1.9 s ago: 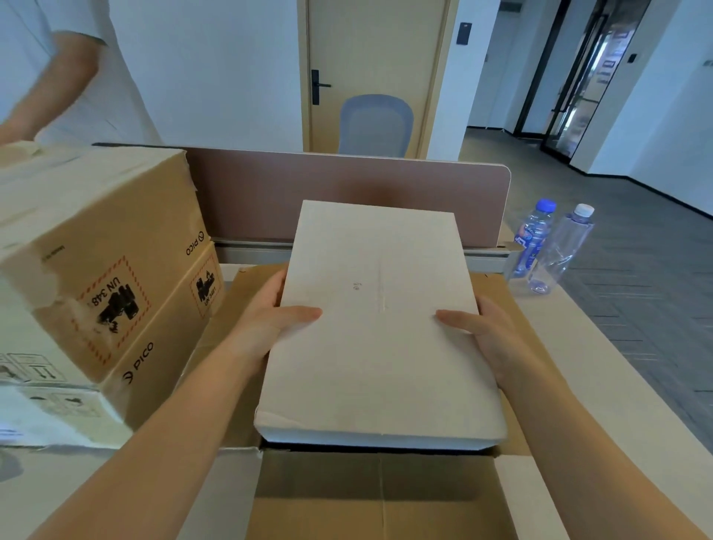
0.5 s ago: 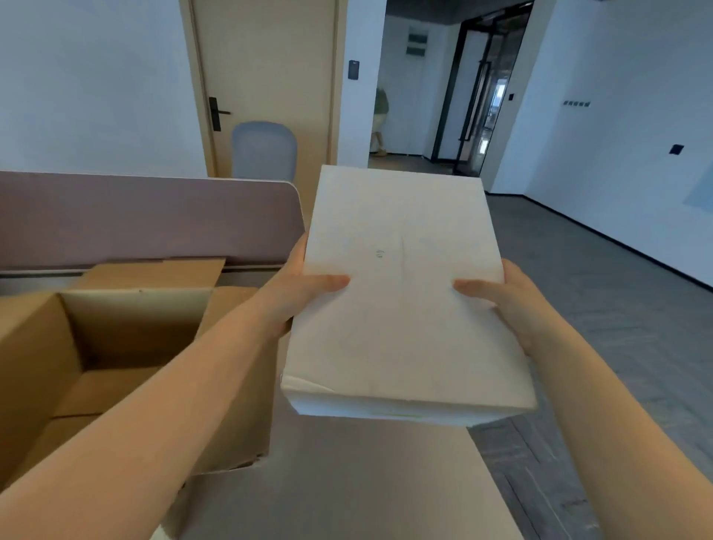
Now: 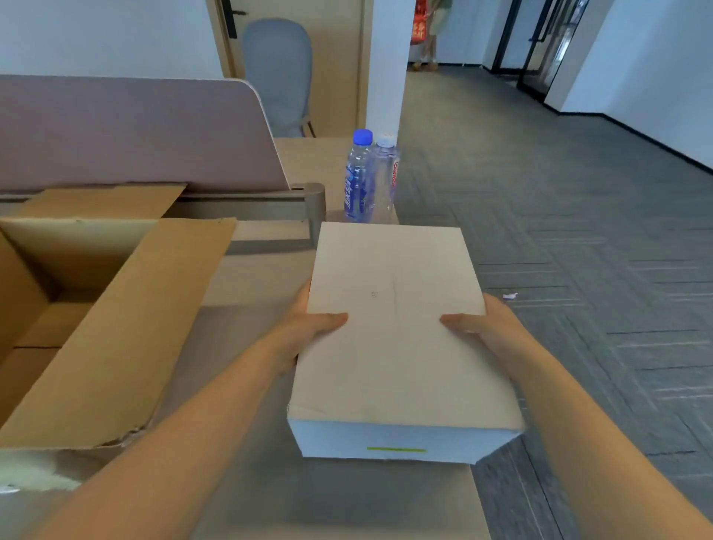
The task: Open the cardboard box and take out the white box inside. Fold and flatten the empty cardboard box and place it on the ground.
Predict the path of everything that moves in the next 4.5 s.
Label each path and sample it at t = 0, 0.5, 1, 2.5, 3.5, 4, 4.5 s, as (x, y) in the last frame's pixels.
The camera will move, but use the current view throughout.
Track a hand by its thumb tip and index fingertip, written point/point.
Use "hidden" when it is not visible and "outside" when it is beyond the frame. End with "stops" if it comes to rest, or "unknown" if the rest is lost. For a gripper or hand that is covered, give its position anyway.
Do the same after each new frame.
white box with yellow sticker: (399, 340) (398, 295) (395, 285) (380, 291) stops
brown cardboard box: (84, 328) (84, 328) (84, 328) (73, 322) (95, 332) (45, 326) outside
left hand: (346, 317)/(336, 279) (353, 271)/(332, 253) (344, 260)/(329, 245) outside outside outside outside
right hand: (441, 322)/(441, 303) (431, 266)/(445, 261) (424, 257)/(444, 246) outside outside/(21, 406) outside outside

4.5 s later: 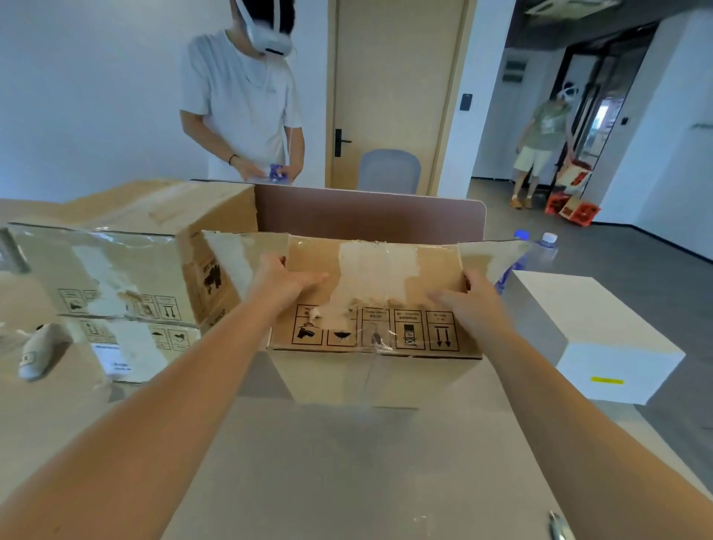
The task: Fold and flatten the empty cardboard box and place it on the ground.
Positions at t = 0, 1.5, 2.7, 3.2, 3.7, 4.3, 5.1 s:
brown cardboard box: (374, 312) (376, 309) (374, 352) (379, 341) (385, 356) (385, 356) (374, 346)
small blue box cutter: (559, 527) (559, 527) (559, 527) (559, 527) (559, 527) (563, 488) (464, 373)
left hand: (327, 270)/(293, 257) (335, 276)/(294, 238) (352, 308)/(325, 298) (462, 355)/(453, 337) (530, 501)/(522, 467) (514, 492)/(508, 450) (408, 376)/(411, 339)
right hand: (428, 287)/(444, 268) (415, 286)/(465, 253) (402, 310)/(419, 301) (506, 356)/(518, 347) (568, 510)/(585, 510) (550, 473)/(560, 476) (457, 362)/(464, 367)

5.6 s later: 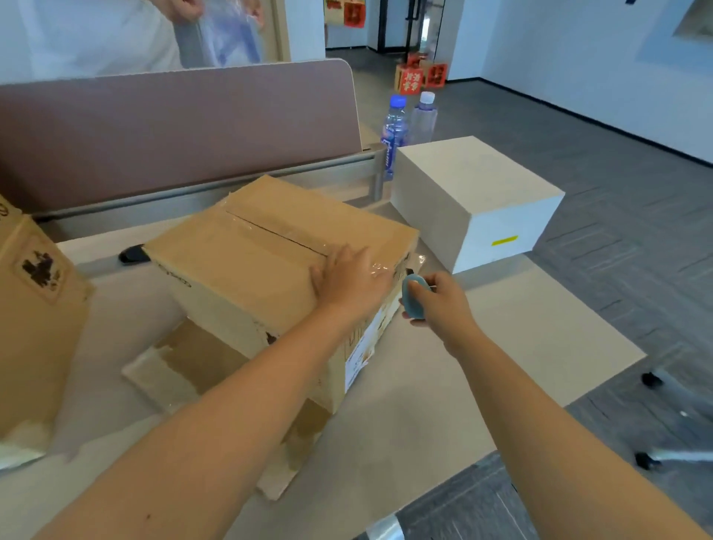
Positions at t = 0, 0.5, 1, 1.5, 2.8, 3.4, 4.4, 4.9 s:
brown cardboard box: (284, 289) (283, 282) (281, 284) (281, 284) (304, 309) (295, 306) (280, 302) (292, 308)
small blue box cutter: (413, 295) (411, 278) (411, 283) (400, 304) (235, 238) (202, 244) (190, 246) (221, 248)
left hand: (388, 265)/(368, 262) (372, 272)/(371, 242) (374, 270)/(374, 245) (376, 269)/(373, 244) (196, 256)/(180, 235) (200, 264)/(202, 230) (200, 273)/(194, 232) (197, 274)/(210, 255)
right hand: (410, 281)/(413, 287) (411, 266)/(409, 270) (409, 270)/(403, 275) (394, 293)/(391, 301) (225, 237)/(224, 222) (201, 244)/(190, 234) (186, 248)/(181, 240) (226, 246)/(213, 243)

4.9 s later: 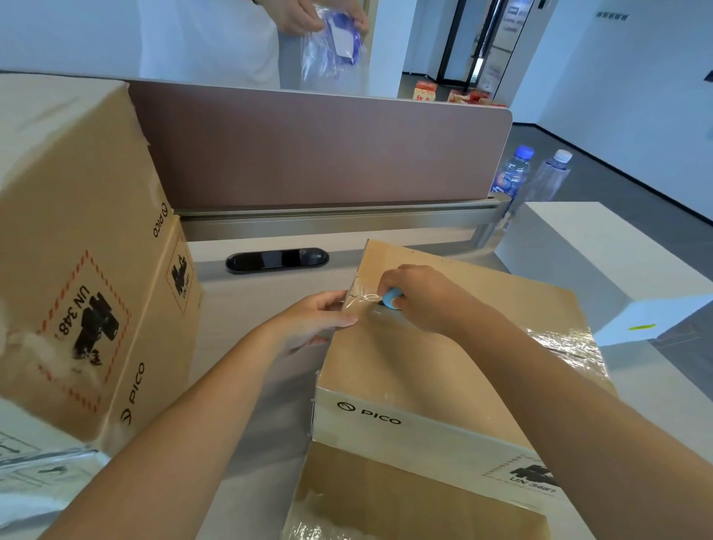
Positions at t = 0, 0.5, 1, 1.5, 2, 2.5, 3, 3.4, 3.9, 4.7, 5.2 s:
brown cardboard box: (455, 379) (450, 382) (456, 379) (463, 381) (461, 376) (450, 361) (451, 362) (446, 362) (467, 372) (432, 356) (413, 357)
small blue box cutter: (392, 298) (431, 309) (467, 310) (509, 329) (532, 331) (560, 328) (590, 335) (603, 338) (597, 327) (513, 321) (491, 314)
left hand: (357, 319)/(364, 297) (356, 315)/(359, 295) (407, 314)/(394, 261) (441, 342)/(416, 287) (535, 363)/(498, 292) (535, 360)/(492, 292) (554, 369)/(495, 292) (536, 359)/(493, 293) (539, 339)/(500, 305) (462, 321)/(413, 289) (429, 355)/(389, 302)
right hand: (396, 296)/(375, 288) (438, 308)/(416, 302) (462, 315)/(452, 302) (519, 328)/(501, 320) (532, 333)/(515, 314) (569, 330)/(546, 312) (603, 333)/(576, 319) (607, 338)/(598, 330) (584, 320)/(596, 323) (515, 312)/(515, 306) (487, 308)/(485, 299)

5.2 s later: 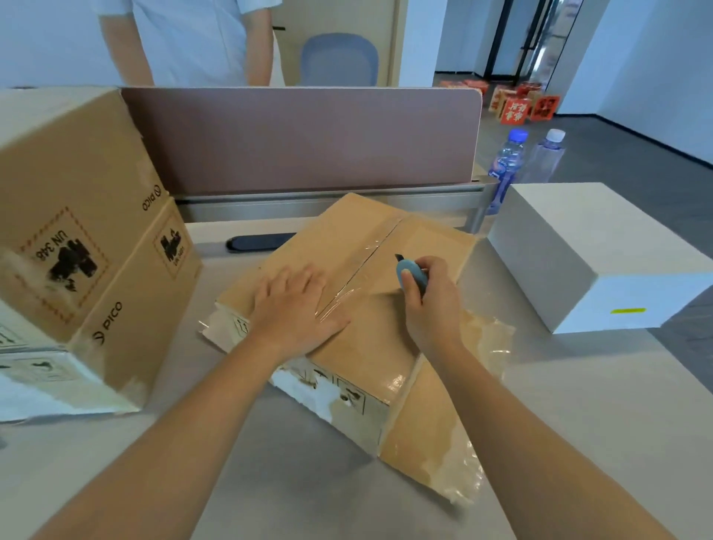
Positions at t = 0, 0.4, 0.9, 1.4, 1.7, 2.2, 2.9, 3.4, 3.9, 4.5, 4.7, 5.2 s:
brown cardboard box: (351, 317) (366, 313) (372, 320) (369, 315) (370, 316) (363, 309) (360, 306) (360, 306) (360, 306) (338, 301) stops
small blue box cutter: (411, 274) (462, 307) (486, 318) (545, 293) (547, 339) (518, 340) (520, 334) (514, 339) (506, 358) (564, 362) (644, 393) (666, 506)
left hand: (349, 309)/(326, 264) (404, 315)/(348, 287) (408, 326)/(392, 281) (465, 295)/(429, 271) (483, 322)/(482, 270) (480, 333)/(484, 291) (480, 330)/(485, 292) (479, 329)/(485, 293) (477, 327)/(482, 292) (476, 321)/(457, 305) (553, 360)/(541, 324) (564, 488)/(525, 454)
right hand: (404, 267)/(409, 262) (434, 290)/(439, 281) (452, 300)/(455, 295) (505, 279)/(514, 278) (521, 317)/(526, 316) (512, 324)/(515, 320) (506, 320)/(512, 321) (497, 330)/(510, 331) (487, 346)/(497, 345) (541, 344)/(539, 332) (597, 364)/(600, 346) (602, 468)/(595, 451)

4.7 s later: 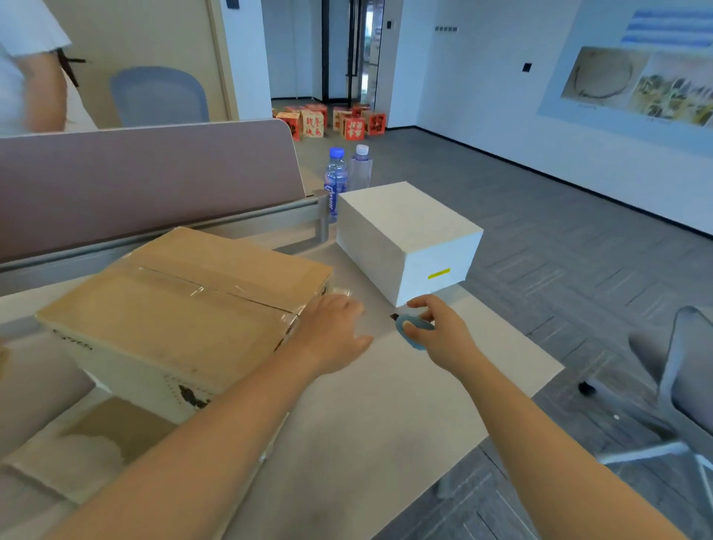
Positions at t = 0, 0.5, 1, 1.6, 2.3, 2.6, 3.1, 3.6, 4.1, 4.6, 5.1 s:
brown cardboard box: (184, 340) (184, 340) (184, 340) (184, 340) (198, 341) (193, 346) (204, 344) (208, 339) (206, 337) (207, 334) (216, 334)
small blue box cutter: (412, 330) (466, 404) (469, 422) (475, 419) hidden hidden hidden hidden hidden hidden hidden
left hand: (373, 327)/(364, 302) (413, 424)/(387, 411) (412, 438)/(387, 421) (342, 325)/(319, 300) (246, 342)/(200, 329) (214, 348)/(184, 351) (212, 354)/(207, 372) (189, 346)/(178, 323) (189, 340)/(118, 286) (189, 354)/(38, 365) (181, 350)/(110, 341)
right hand: (404, 320)/(406, 306) (439, 397)/(435, 387) (441, 411)/(434, 393) (350, 317)/(343, 297) (260, 338)/(249, 298) (241, 327)/(238, 305) (246, 330)/(256, 318) (251, 316)/(245, 297) (281, 292)/(283, 276) (272, 308)/(292, 251) (240, 323)/(281, 282)

